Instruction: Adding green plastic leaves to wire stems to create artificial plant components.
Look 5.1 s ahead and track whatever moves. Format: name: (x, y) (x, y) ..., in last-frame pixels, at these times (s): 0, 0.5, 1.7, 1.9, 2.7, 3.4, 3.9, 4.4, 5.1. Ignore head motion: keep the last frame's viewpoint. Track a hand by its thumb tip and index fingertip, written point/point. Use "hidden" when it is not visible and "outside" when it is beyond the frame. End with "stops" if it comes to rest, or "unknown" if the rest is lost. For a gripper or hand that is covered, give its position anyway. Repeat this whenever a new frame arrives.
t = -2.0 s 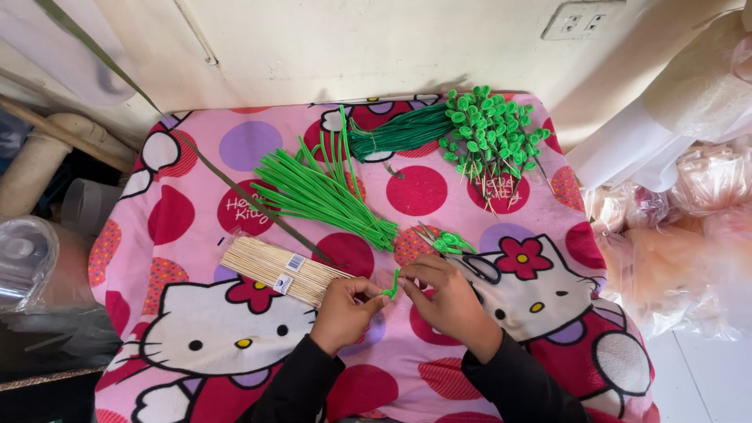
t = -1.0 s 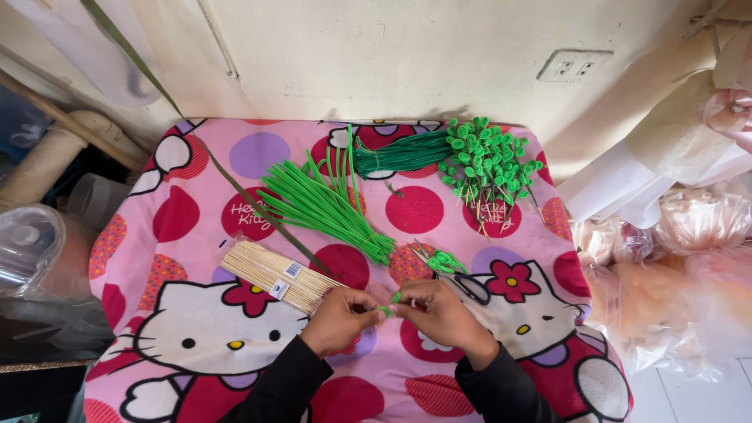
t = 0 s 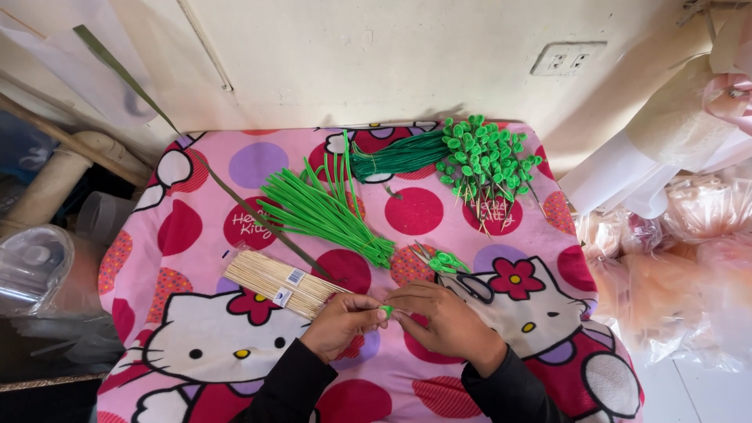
green pipe-cleaner leaf: (387, 310) (388, 314) (377, 298) (377, 303) (389, 307) (382, 310) (385, 302) (411, 278) (441, 263)
left hand: (386, 315)/(388, 317) (381, 310)/(383, 310) (372, 307)/(374, 308) (379, 307)/(383, 309) (377, 307)/(382, 308) (380, 312)/(380, 312) (377, 305)/(377, 303) (381, 317)/(383, 314) (346, 301)/(347, 306)
right hand: (395, 316)/(383, 305) (391, 309)/(396, 319) (381, 302)/(390, 289) (385, 307)/(376, 299) (386, 315)/(390, 314) (390, 312)/(384, 312) (397, 303)/(400, 306) (435, 281)/(429, 286) (441, 269)/(448, 251)

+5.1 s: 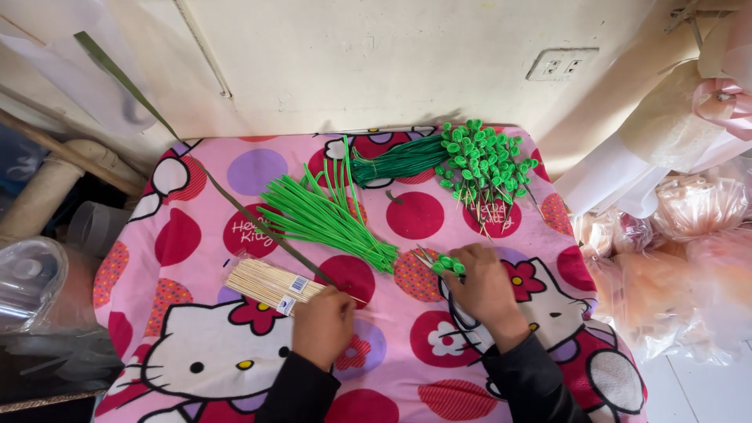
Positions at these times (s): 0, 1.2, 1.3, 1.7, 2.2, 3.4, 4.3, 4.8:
wooden skewer: hidden (364, 291) (386, 282) (355, 281) (353, 312) (366, 325) stops
left hand: (350, 307)/(352, 312) (332, 314)/(338, 301) (336, 312)/(337, 300) (364, 284)/(370, 267) (348, 284)/(367, 287) (378, 299)/(391, 307) stops
right hand: (444, 272)/(451, 254) (403, 302)/(401, 298) (442, 289)/(434, 284) (416, 309)/(410, 307) (439, 286)/(434, 283) (464, 252)/(467, 245) (442, 271)/(443, 262) (449, 267)/(443, 263)

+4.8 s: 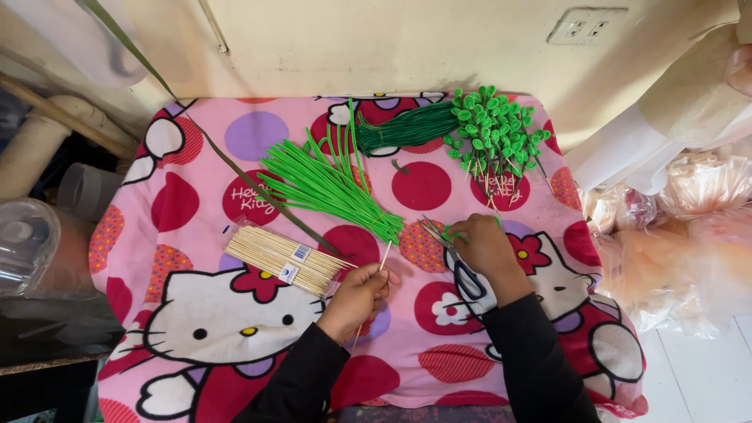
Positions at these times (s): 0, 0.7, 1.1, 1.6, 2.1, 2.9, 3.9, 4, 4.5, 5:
green pipe-cleaner leaf: hidden hidden hidden hidden hidden hidden (391, 264) (392, 264) (405, 272) (415, 259)
left hand: (384, 273)/(398, 281) (383, 273)/(396, 282) (384, 273)/(397, 282) (383, 275)/(397, 285) (385, 277)/(399, 286) (387, 278)/(400, 288) (392, 266)/(390, 263) (393, 266)/(392, 263) (405, 277)/(404, 278) (389, 265)/(405, 257)
right hand: (456, 240)/(450, 236) (476, 247)/(469, 243) (535, 240)/(527, 230) (481, 238)/(478, 225) (487, 239)/(485, 230) (480, 240)/(478, 239) (404, 281)/(397, 281) (404, 283)/(398, 281) (401, 283)/(395, 269) (416, 266)/(410, 261)

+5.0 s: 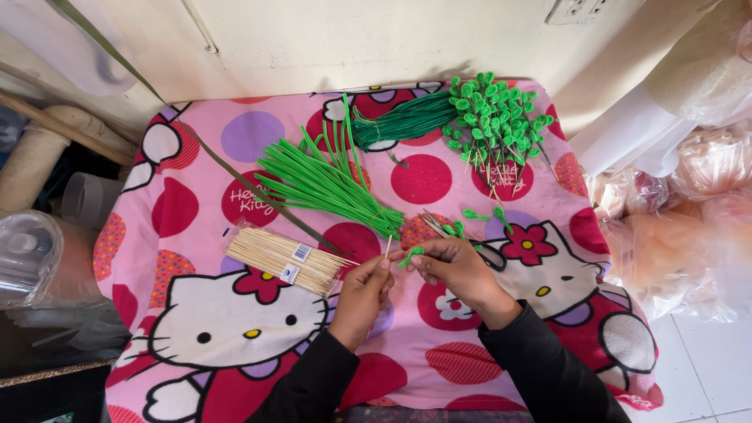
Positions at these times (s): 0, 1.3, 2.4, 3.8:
left hand: (386, 261)/(403, 252) (399, 274)/(415, 266) (401, 281)/(414, 287) (390, 271)/(398, 278)
right hand: (414, 260)/(408, 255) (418, 253)/(412, 257) (415, 252)/(428, 270) (390, 260)/(391, 267)

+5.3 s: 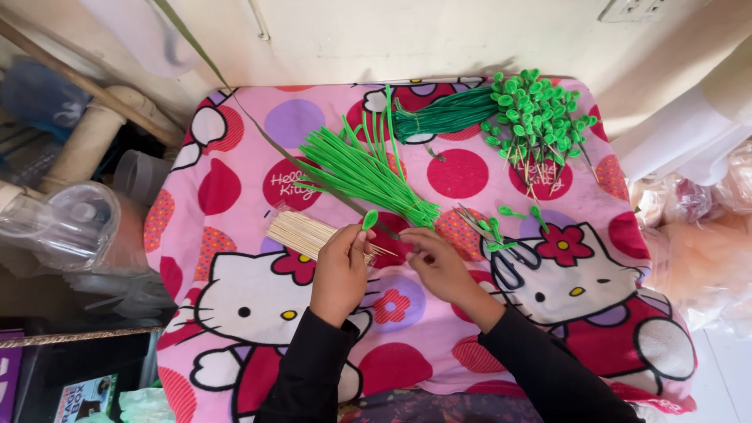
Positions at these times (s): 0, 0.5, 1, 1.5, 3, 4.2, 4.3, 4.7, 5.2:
green pipe-cleaner leaf: (370, 220) (400, 235) (406, 238) (408, 239) (369, 223) (374, 221) (374, 220) (412, 241) (407, 240)
wooden skewer: (358, 241) (391, 250) (397, 251) (399, 254) hidden hidden hidden hidden hidden
long olive-green floral tape strip: (259, 128) (274, 139) (279, 130) (281, 133) (289, 145) (292, 144) (295, 143) (305, 144) (307, 142)
left hand: (359, 232)/(373, 237) (388, 245)/(403, 255) (398, 244)/(411, 254) (398, 246)/(413, 255) (363, 235)/(381, 234) (370, 231)/(383, 247) (370, 232)/(384, 248) (409, 248)/(421, 265) (405, 250)/(416, 267)
right hand: (410, 258)/(398, 239) (469, 250)/(449, 242) (458, 247)/(460, 219) (414, 267)/(414, 254) (462, 326)/(463, 335) (461, 319)/(470, 331) (472, 322)/(482, 334) (441, 282)/(433, 253) (432, 271)/(433, 283)

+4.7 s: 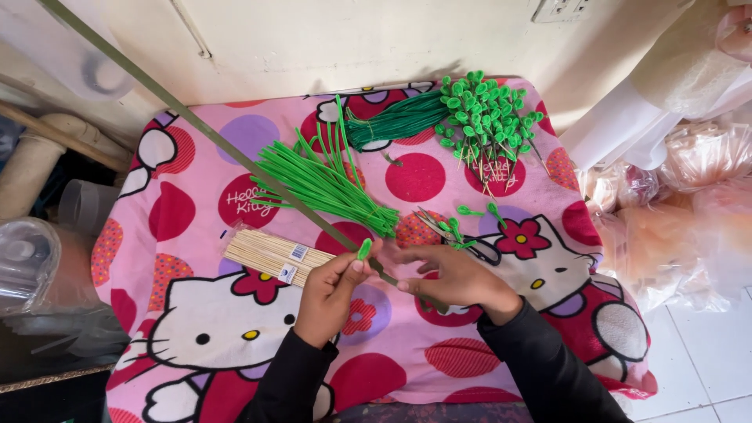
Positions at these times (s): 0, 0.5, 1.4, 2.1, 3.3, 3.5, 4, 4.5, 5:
green pipe-cleaner leaf: (364, 249) (361, 249) (305, 224) (401, 277) (352, 243) (357, 243) (363, 248) (371, 246) (397, 257)
long olive-green floral tape strip: (244, 161) (247, 158) (247, 181) (205, 173) (223, 181) (228, 177) (229, 178) (226, 183) (220, 178)
left hand: (362, 256)/(376, 272) (359, 258)/(372, 275) (304, 239)/(317, 245) (399, 286)/(411, 299) (341, 251)/(350, 261) (347, 252)/(355, 262) (354, 258)/(358, 268) (363, 256)/(369, 267) (379, 269)/(387, 257)
right hand: (401, 287)/(393, 258) (393, 276)/(395, 288) (480, 280)/(484, 305) (405, 296)/(418, 318) (485, 246)/(500, 273) (490, 253)/(510, 273) (510, 264)/(522, 284) (540, 289)/(532, 291) (409, 282)/(402, 282)

